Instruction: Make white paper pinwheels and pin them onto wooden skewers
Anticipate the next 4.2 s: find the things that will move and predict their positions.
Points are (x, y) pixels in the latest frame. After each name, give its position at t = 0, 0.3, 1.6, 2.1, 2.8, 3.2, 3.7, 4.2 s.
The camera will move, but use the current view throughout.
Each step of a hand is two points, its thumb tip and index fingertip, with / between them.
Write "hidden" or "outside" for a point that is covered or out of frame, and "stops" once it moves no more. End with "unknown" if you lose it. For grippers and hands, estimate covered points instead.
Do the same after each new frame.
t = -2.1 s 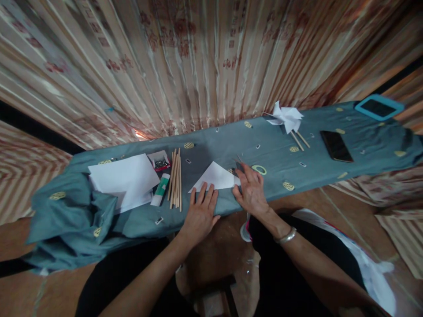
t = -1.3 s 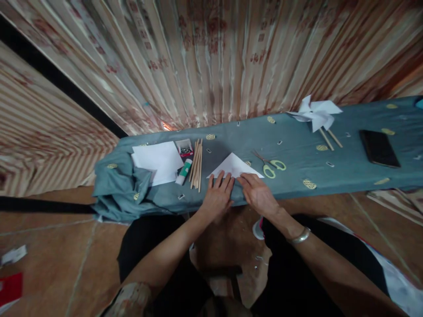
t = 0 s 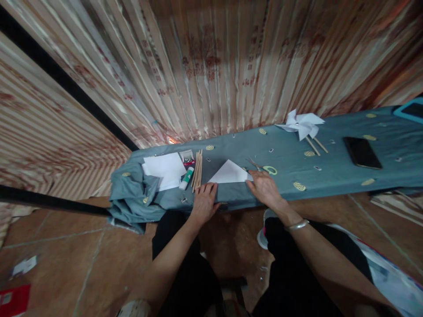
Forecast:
white square paper sheet with diagonal creases: (229, 173) (229, 174) (229, 173) (232, 183) (230, 183) stops
left hand: (218, 203)/(217, 184) (220, 203)/(218, 184) (225, 188)/(230, 188) (225, 197)/(228, 197) (219, 192)/(221, 189) (218, 191)/(217, 181) (234, 201)/(237, 189) (236, 205)/(236, 189)
right hand: (248, 180)/(248, 173) (249, 178)/(247, 172) (241, 191)/(236, 189) (248, 189)/(242, 189) (241, 181)/(244, 185) (240, 179)/(244, 182) stops

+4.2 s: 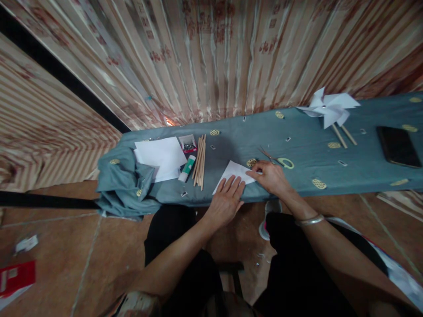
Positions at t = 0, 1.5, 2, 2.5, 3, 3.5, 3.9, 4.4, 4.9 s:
white square paper sheet with diagonal creases: (233, 174) (236, 175) (236, 174) (236, 174) (235, 177) (234, 176) (234, 176) (235, 172) (242, 159)
left hand: (243, 202)/(244, 183) (240, 202)/(243, 184) (239, 202)/(243, 184) (226, 206)/(234, 188) unknown
right hand: (247, 170)/(251, 175) (257, 180)/(257, 165) (257, 187)/(247, 182) (255, 188)/(246, 184) (255, 189)/(247, 184) (253, 187)/(246, 180) (252, 179)/(251, 163) (260, 174)/(255, 174) (266, 161)/(263, 161)

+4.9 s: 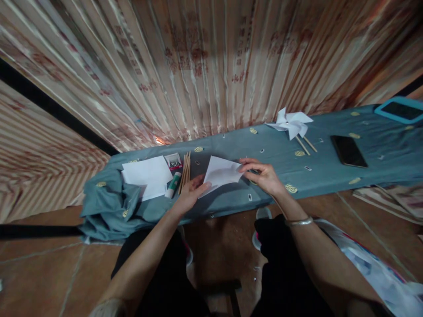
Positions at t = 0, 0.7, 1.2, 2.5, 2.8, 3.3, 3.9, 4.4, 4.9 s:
white square paper sheet with diagonal creases: (221, 173) (223, 184) (225, 179) (220, 171) (219, 171) (204, 159) (212, 158) (210, 161) (198, 152)
scissors with light green handles: hidden hidden hidden (254, 172) (254, 173) (248, 160) (235, 164) (234, 166) (217, 199)
right hand: (242, 173)/(239, 173) (237, 164)/(238, 157) (232, 168)/(234, 165) (254, 174)/(256, 167) (255, 177)/(257, 173) (250, 164)/(251, 164) (221, 169)/(230, 164) (223, 170)/(229, 170) (210, 204)/(210, 204)

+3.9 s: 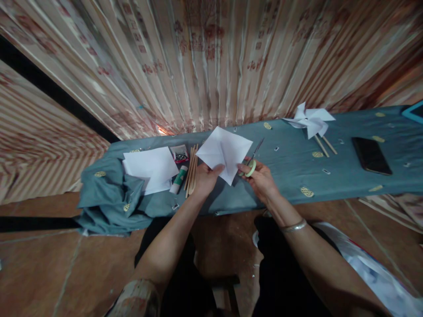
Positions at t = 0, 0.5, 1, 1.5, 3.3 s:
white square paper sheet with diagonal creases: (224, 153) (222, 156) (208, 145) (210, 145) (213, 148)
scissors with light green handles: (252, 162) (251, 164) (230, 200) (228, 198) (227, 195)
left hand: (225, 165)/(221, 161) (227, 168)/(221, 160) (214, 158)/(209, 155) (216, 158)/(210, 157) (218, 160)/(211, 158)
right hand: (236, 166)/(243, 161) (238, 167)/(242, 167) (221, 204)/(220, 204) stops

